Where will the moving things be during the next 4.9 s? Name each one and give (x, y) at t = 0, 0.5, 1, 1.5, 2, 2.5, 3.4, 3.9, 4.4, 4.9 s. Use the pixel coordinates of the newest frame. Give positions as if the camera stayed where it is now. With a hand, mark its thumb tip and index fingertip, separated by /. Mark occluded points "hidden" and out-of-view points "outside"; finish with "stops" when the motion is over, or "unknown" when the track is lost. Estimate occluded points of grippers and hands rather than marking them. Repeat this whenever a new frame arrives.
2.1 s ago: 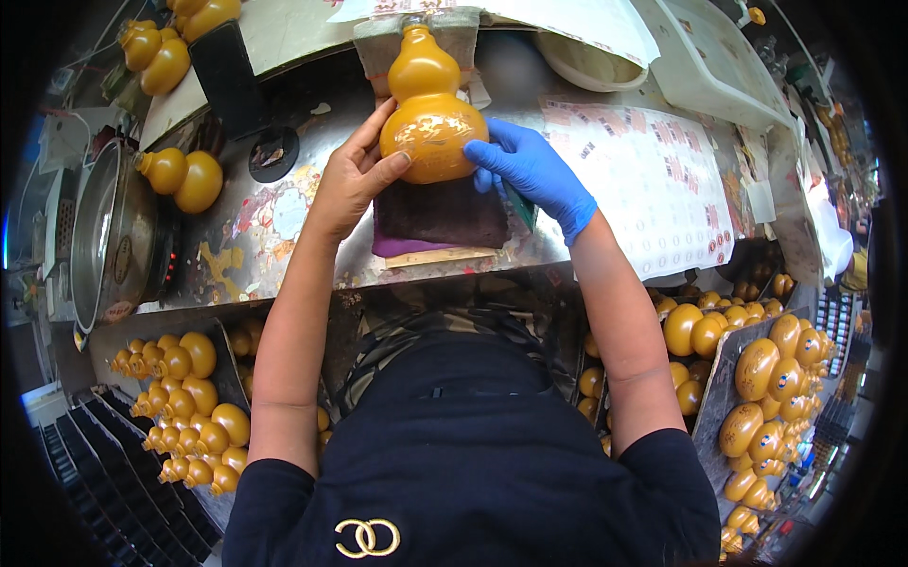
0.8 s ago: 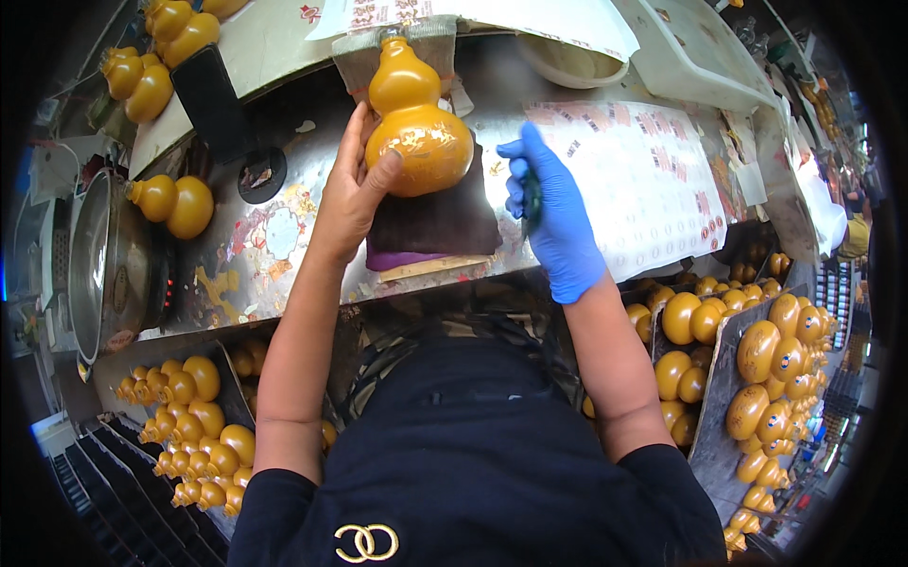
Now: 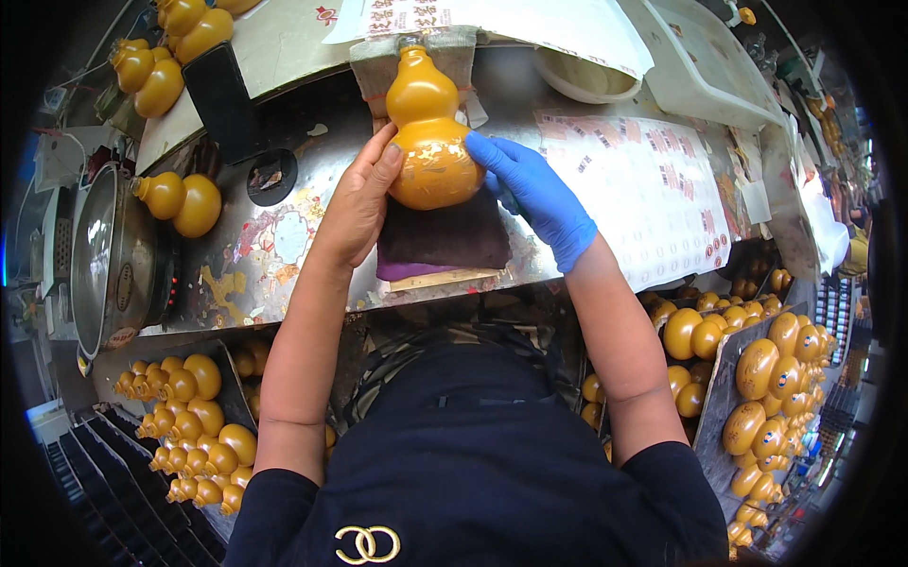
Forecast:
green squeegee: (500, 202) (468, 191) (503, 186) (433, 244) (512, 213) (513, 148) (487, 145) (409, 237) (398, 243) (429, 102)
left hand: (395, 143)/(403, 127) (429, 188)/(394, 125) (417, 178)/(392, 127) (390, 159)/(396, 130) (403, 140)/(413, 128) (373, 141)/(388, 124) (386, 138)/(404, 125) (386, 136)/(407, 125) (381, 140)/(409, 127) (369, 153)/(402, 136)
right hand: (471, 137)/(461, 165) (472, 196)/(490, 168) (503, 184)/(520, 171) (464, 248)/(444, 241) (461, 138)/(455, 158) (517, 125)/(502, 126) (494, 139)/(504, 125) (432, 253)/(406, 230) (432, 253)/(402, 238) (435, 108)/(412, 77)

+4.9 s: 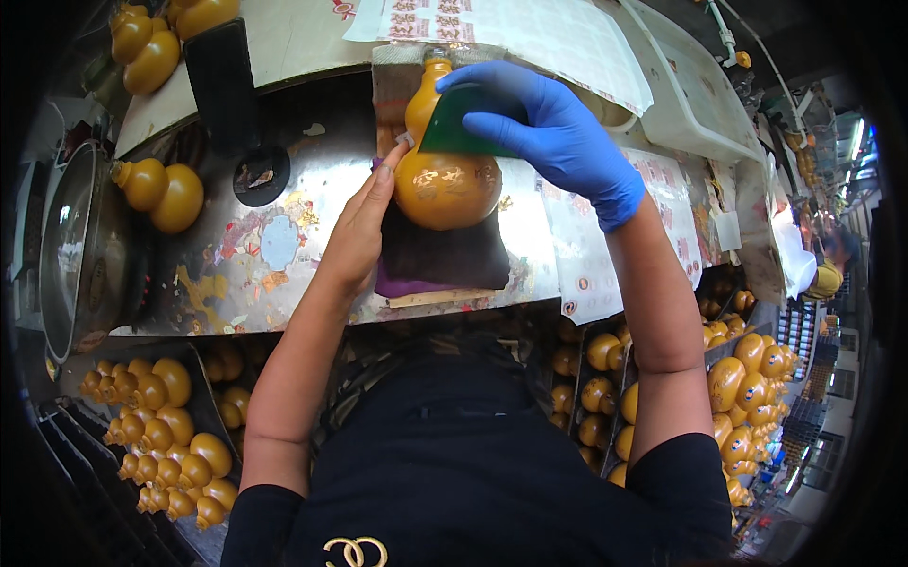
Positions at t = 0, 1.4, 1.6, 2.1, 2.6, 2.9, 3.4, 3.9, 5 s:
yellow gourd-shaped bottle: (445, 166) (442, 156) (424, 162) (435, 135) (446, 155) (448, 151) (441, 164) (446, 154) (446, 154)
green squeegee: (463, 122) (500, 180) (495, 181) (460, 218) (418, 266) (511, 186) (483, 152) (643, 228) (560, 415)
small round decal: (569, 308) (569, 308) (569, 308) (569, 308) (569, 308) (569, 308) (569, 308) (569, 308) (516, 342)
left hand: (383, 162)/(412, 147) (404, 166)/(399, 135) (357, 181)/(364, 149) (382, 142)/(393, 116) (384, 158)/(403, 133) (405, 162)/(403, 134) (414, 137)/(413, 122) (351, 156)/(352, 132) (525, 353)/(528, 337)
right hand: (470, 129)/(448, 92) (484, 189)/(515, 167) (472, 194)/(481, 174) (455, 270)/(447, 252) (443, 272)/(433, 250) (502, 191)/(510, 181) (488, 148)/(485, 125) (663, 198)/(650, 207) (542, 358)/(547, 351)

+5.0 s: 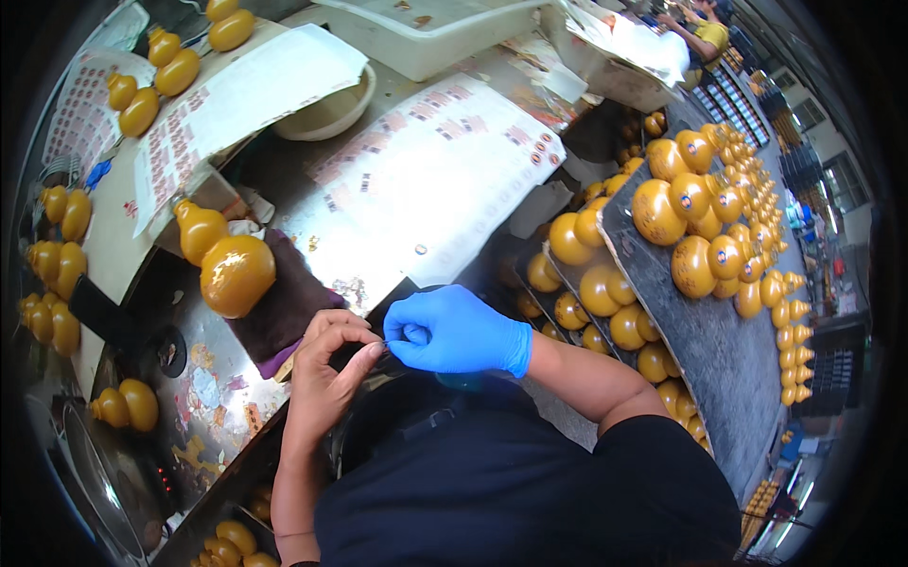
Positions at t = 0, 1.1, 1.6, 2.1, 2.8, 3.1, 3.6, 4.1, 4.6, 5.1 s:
green squeegee: (461, 380) (373, 354) (313, 206) (269, 206) (472, 53) (562, 68) (523, 64) (517, 106) (482, 39) (480, 73)
small round decal: (384, 344) (284, 300) (231, 203) (199, 234) (191, 239) stops
white decal sheet with red prints: hidden hidden hidden hidden (583, 25) (599, 43) (582, 36) (577, 72) stops
left hand: (376, 353)/(369, 339) (284, 307)/(285, 307) (176, 276)/(180, 264) (196, 247)/(199, 236) (184, 248)/(189, 232) (185, 256)/(189, 246) (182, 261)/(186, 252) (181, 253)/(191, 236) (180, 249)/(193, 231) (160, 261)/(201, 236)
right hand: (397, 346)/(402, 336) (305, 301)/(301, 294) (236, 202)/(248, 201) (203, 239)/(216, 228) (496, 18)/(487, 25) (577, 42)/(569, 57) (553, 38)/(544, 39) (540, 82)/(537, 90) (474, 5)/(468, 11) outside/(419, 6)

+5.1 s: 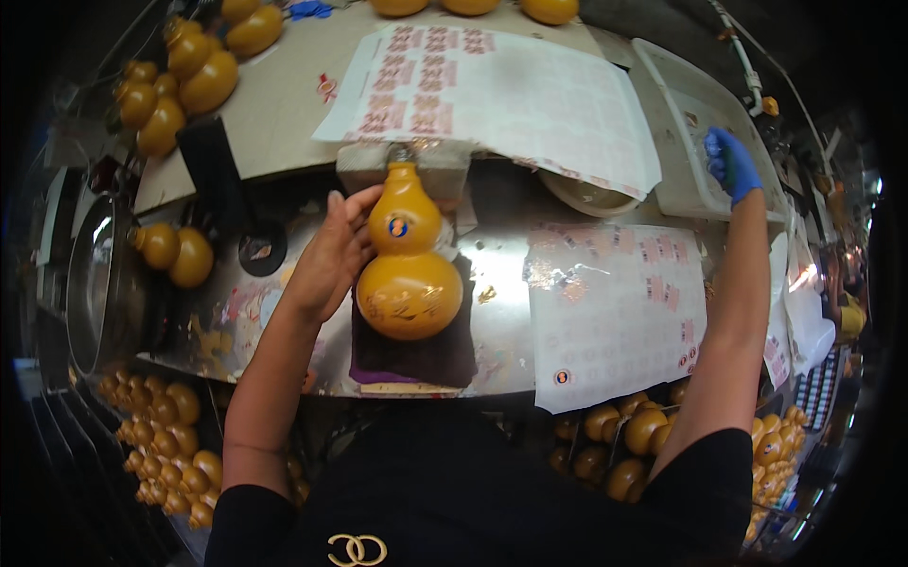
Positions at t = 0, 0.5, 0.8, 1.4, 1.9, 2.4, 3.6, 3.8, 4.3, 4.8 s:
green squeegee: (714, 260) (684, 316) (540, 319) (480, 285) (477, 288) (490, 308) (484, 299) stops
small round decal: (399, 227) (399, 227) (399, 227) (406, 214) (409, 212) (404, 213) (411, 210) stops
left hand: (332, 190)/(389, 190) (353, 193)/(387, 181) (392, 219)/(399, 186) (395, 211)/(401, 186) (386, 200)/(388, 178) (395, 210)/(389, 201) stops
right hand: (710, 127)/(711, 141) (678, 245)/(673, 242) (503, 218)/(503, 219) (416, 195)/(430, 209) (436, 187)/(431, 205) (453, 213)/(447, 205) (418, 204)/(427, 206) (420, 207)/(425, 208) (418, 206)/(424, 212) (416, 205)/(424, 219)

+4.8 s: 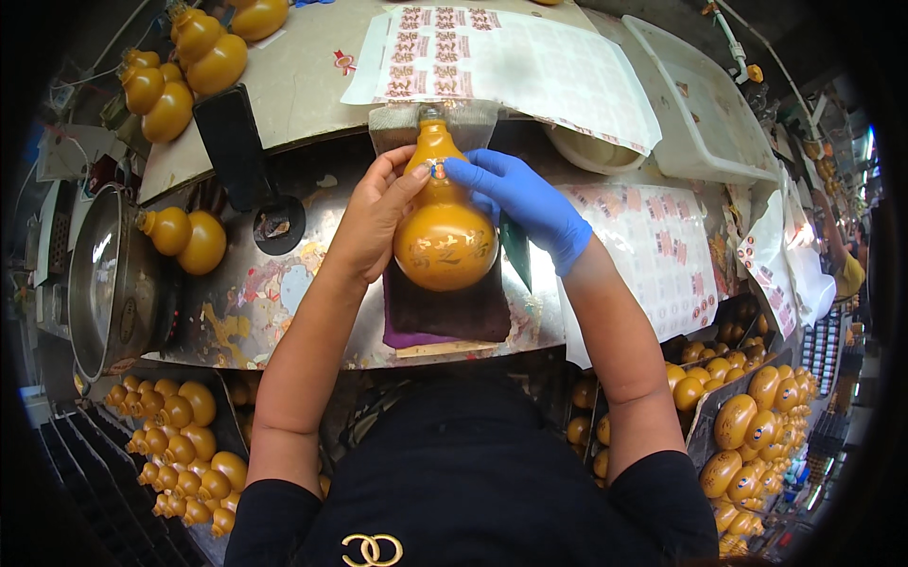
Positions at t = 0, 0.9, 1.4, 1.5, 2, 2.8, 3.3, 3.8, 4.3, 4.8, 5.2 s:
green squeegee: (516, 249) (517, 246) (518, 251) (519, 252) (524, 246) (520, 247) (526, 234) (469, 164) (487, 145) (446, 143) (443, 129)
left hand: (425, 166)/(423, 153) (421, 158)/(430, 152) (431, 171)/(429, 152) (429, 173)/(429, 152) (424, 150)/(436, 152) (422, 157)/(440, 154) (420, 156)/(440, 151) (425, 157)/(439, 158) (410, 154)/(442, 151) (430, 174)/(441, 158) (426, 157)/(441, 157)
right hand: (449, 163)/(451, 183) (449, 157)/(449, 182) (446, 173)/(451, 177) (448, 172)/(448, 174) (460, 154)/(455, 185) (455, 155)/(452, 178) (522, 149)/(482, 174) (464, 160)/(491, 130) (478, 143)/(490, 116) (444, 141)/(435, 114) (437, 129)/(431, 97)

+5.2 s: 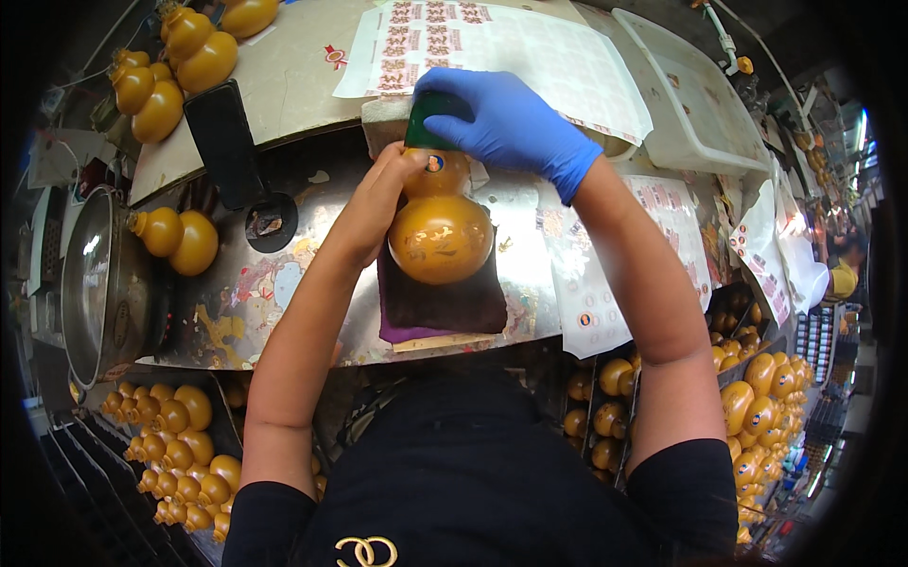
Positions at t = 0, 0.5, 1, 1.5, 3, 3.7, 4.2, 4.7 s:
yellow gourd-shaped bottle: (438, 208) (438, 208) (436, 207) (439, 209) (441, 204) (450, 230) (622, 313) (709, 516)
green squeegee: (437, 120) (464, 133) (466, 130) (449, 142) (499, 160) (545, 180) (633, 342) (720, 535)
small round decal: (433, 163) (433, 163) (433, 163) (433, 163) (433, 163) (433, 163) (616, 316) (722, 514)
left hand: (420, 149)/(434, 150) (417, 138)/(438, 151) (411, 140)/(436, 143) (426, 165)/(434, 153) (426, 142)/(437, 152) (433, 168)/(445, 167) (400, 199)/(418, 145) (559, 274)/(586, 227)
right hand: (431, 120)/(425, 89) (453, 125)/(484, 98) (453, 126)/(485, 96) (438, 135)/(431, 113) (496, 155)/(488, 129) (500, 111)/(483, 124) (676, 266)/(677, 247) (749, 514)/(747, 515)

